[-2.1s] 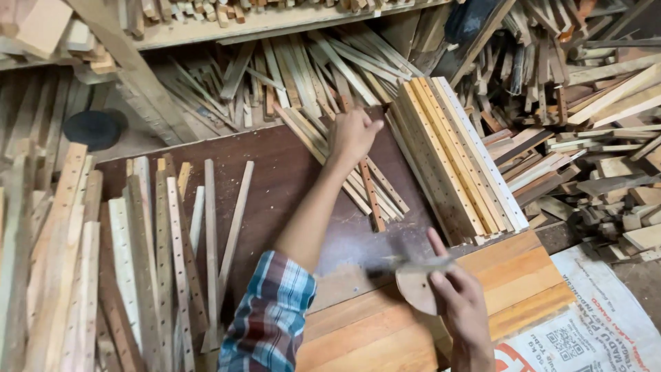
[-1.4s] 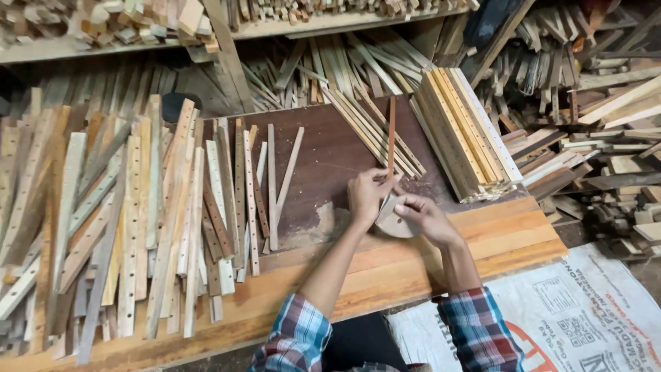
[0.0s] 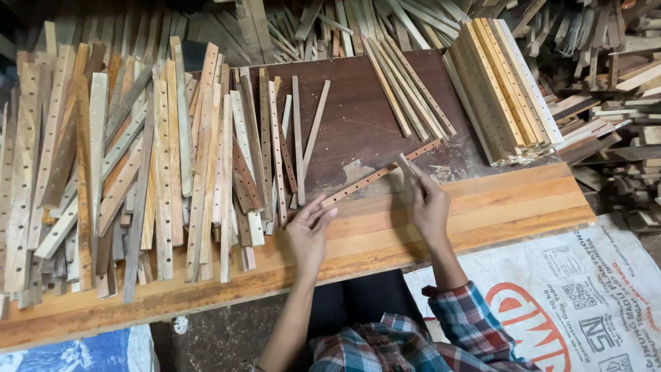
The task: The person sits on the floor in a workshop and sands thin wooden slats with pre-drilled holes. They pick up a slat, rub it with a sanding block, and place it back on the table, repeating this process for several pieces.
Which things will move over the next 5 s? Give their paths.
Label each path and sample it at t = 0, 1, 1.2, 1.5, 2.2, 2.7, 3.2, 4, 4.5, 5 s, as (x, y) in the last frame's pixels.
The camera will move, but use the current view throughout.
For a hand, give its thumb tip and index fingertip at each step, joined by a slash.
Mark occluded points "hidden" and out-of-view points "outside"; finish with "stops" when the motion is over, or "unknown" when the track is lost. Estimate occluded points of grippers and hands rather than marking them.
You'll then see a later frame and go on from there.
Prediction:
round sandpaper disc: (407, 172) (417, 145) (346, 187) (429, 144) (347, 188) (360, 177) (386, 166) (348, 188) (374, 172) (404, 158)
left hand: (336, 211)/(324, 193) (325, 207)/(325, 196) (328, 206)/(329, 196) (326, 208)/(327, 197) (323, 203)/(325, 195) (325, 206)/(326, 197) stops
right hand: (413, 182)/(409, 164) (418, 161)/(414, 143) (337, 218)/(334, 190) (433, 158)/(424, 138) (353, 215)/(340, 189) (372, 203)/(348, 178) (396, 191)/(377, 164) (361, 206)/(346, 191) (384, 191)/(369, 173) (408, 175)/(396, 158)

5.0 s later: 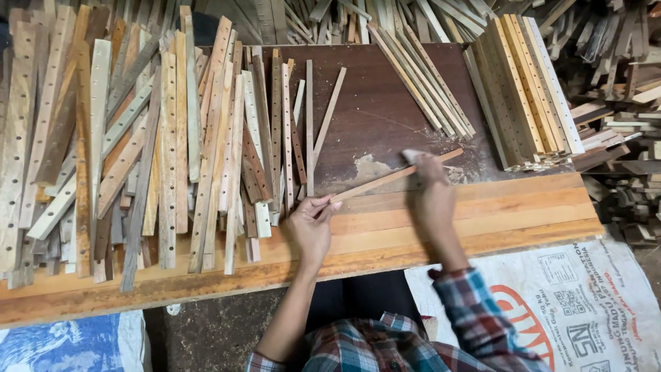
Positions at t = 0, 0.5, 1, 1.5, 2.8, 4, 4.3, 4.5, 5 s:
round sandpaper disc: (418, 158) (440, 158) (360, 175) (404, 153) (419, 155) (440, 149) (437, 152) (345, 197) (352, 196)
left hand: (337, 206)/(330, 198) (338, 207)/(333, 199) (336, 205)/(332, 197) (335, 208)/(329, 200) (333, 211)/(318, 204) (339, 210)/(325, 199) (348, 211)/(325, 200) (338, 214)/(315, 214) (338, 213)/(314, 223)
right hand: (420, 175)/(409, 157) (436, 175)/(432, 160) (375, 197)/(356, 176) (397, 171)/(390, 152) (417, 174)/(414, 155) (447, 164)/(444, 150) (439, 167)/(435, 154) (362, 225)/(344, 203) (365, 219)/(350, 199)

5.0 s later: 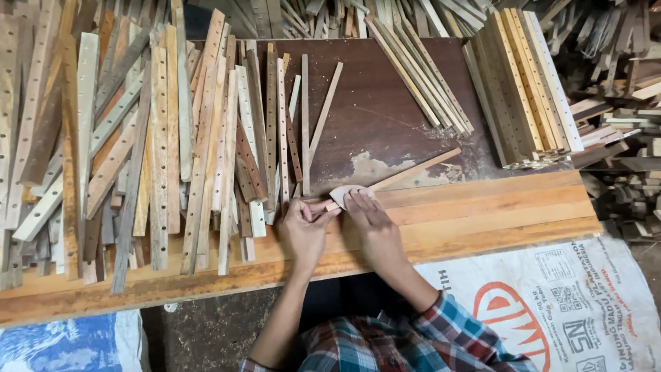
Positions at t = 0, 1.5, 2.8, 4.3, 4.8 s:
round sandpaper disc: (349, 195) (424, 162) (407, 165) (527, 202) (522, 155)
reddish-brown drilled slat: (393, 180) (389, 185) (392, 187) (466, 108) (518, 77)
left hand: (334, 213)/(310, 222) (338, 221)/(330, 206) (333, 224)/(313, 231) (425, 39)/(407, 23) outside
right hand: (361, 219)/(346, 198) (431, 178)/(420, 168) (409, 187)/(403, 166) (544, 207)/(530, 205) (533, 164)/(529, 157)

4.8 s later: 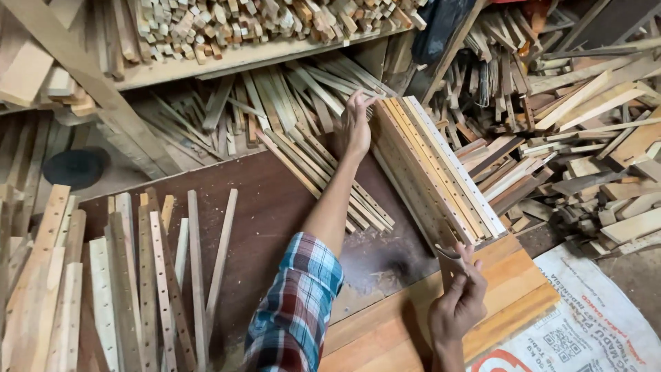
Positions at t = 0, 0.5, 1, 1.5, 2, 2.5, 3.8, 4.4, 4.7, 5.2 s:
round sandpaper disc: (450, 265) (439, 264) (399, 242) (358, 230) outside outside (287, 324) (286, 330) (352, 255) (316, 298)
pale drilled slat with reddish tip: (301, 178) (301, 178) (301, 178) (303, 190) (315, 320) (309, 316) (308, 320) (311, 319) (301, 332) (305, 333)
left hand: (356, 100)/(360, 88) (375, 116)/(376, 95) (347, 190)/(340, 179) (331, 244)/(332, 229) outside outside outside outside outside outside
right hand: (464, 275)/(458, 265) (450, 273)/(445, 265) (407, 237)/(401, 231) (366, 222)/(362, 221) (318, 369)/(306, 352) outside (305, 345)/(272, 318) (305, 358)/(281, 335) (367, 284)/(351, 255) (335, 317)/(308, 299)

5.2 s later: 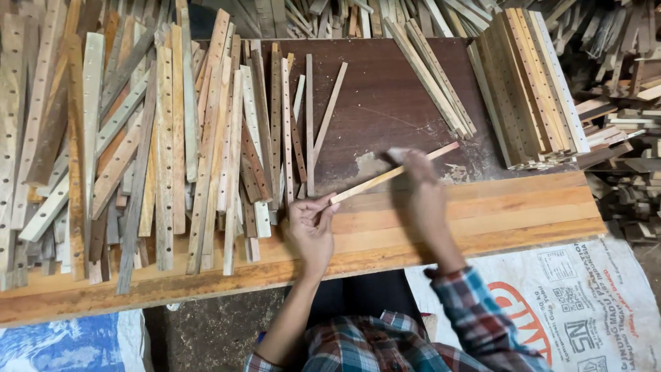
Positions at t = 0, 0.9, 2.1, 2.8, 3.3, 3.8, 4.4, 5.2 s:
round sandpaper disc: (403, 156) (405, 153) (343, 192) (349, 169) (356, 161) (383, 149) (414, 145) (337, 170)
pale drilled slat with reddish tip: (395, 173) (390, 172) (393, 171) (390, 157) (386, 159) (382, 157) (382, 160) (390, 162)
left hand: (336, 204)/(320, 207) (334, 205)/(322, 202) (327, 203)/(323, 193) (328, 180)/(319, 169) (320, 181)/(316, 172) (315, 180)/(312, 169) (315, 178)/(313, 167) (330, 182)/(319, 170)
right hand: (413, 176)/(396, 155) (411, 172)/(395, 146) (354, 215)/(339, 194) (362, 199)/(345, 170) (368, 194)/(353, 166) (399, 175)/(379, 149) (419, 173)/(410, 145) (349, 194)/(332, 172)

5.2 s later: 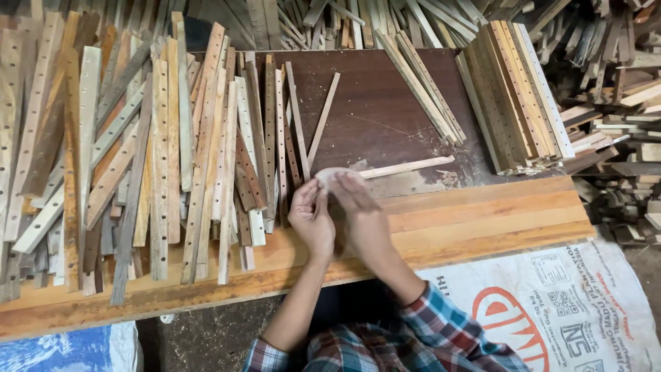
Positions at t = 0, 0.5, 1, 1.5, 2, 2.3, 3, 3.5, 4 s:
round sandpaper disc: (335, 179) (342, 176) (354, 170) (386, 163) (400, 160) (342, 181) (346, 186) (349, 184) (394, 168)
left hand: (328, 190)/(317, 178) (326, 193)/(317, 183) (325, 193)/(316, 183) (322, 194)/(314, 184) (324, 195)/(316, 185) (322, 197)/(313, 187) (329, 195)/(313, 183) (325, 199)/(309, 200) (324, 200)/(305, 202)
right hand: (347, 202)/(330, 181) (354, 202)/(337, 179) (369, 194)/(343, 169) (394, 183)/(378, 158) (408, 189)/(390, 152) (354, 210)/(336, 185) (358, 208)/(340, 187) (354, 215)/(343, 185) (408, 188)/(389, 165)

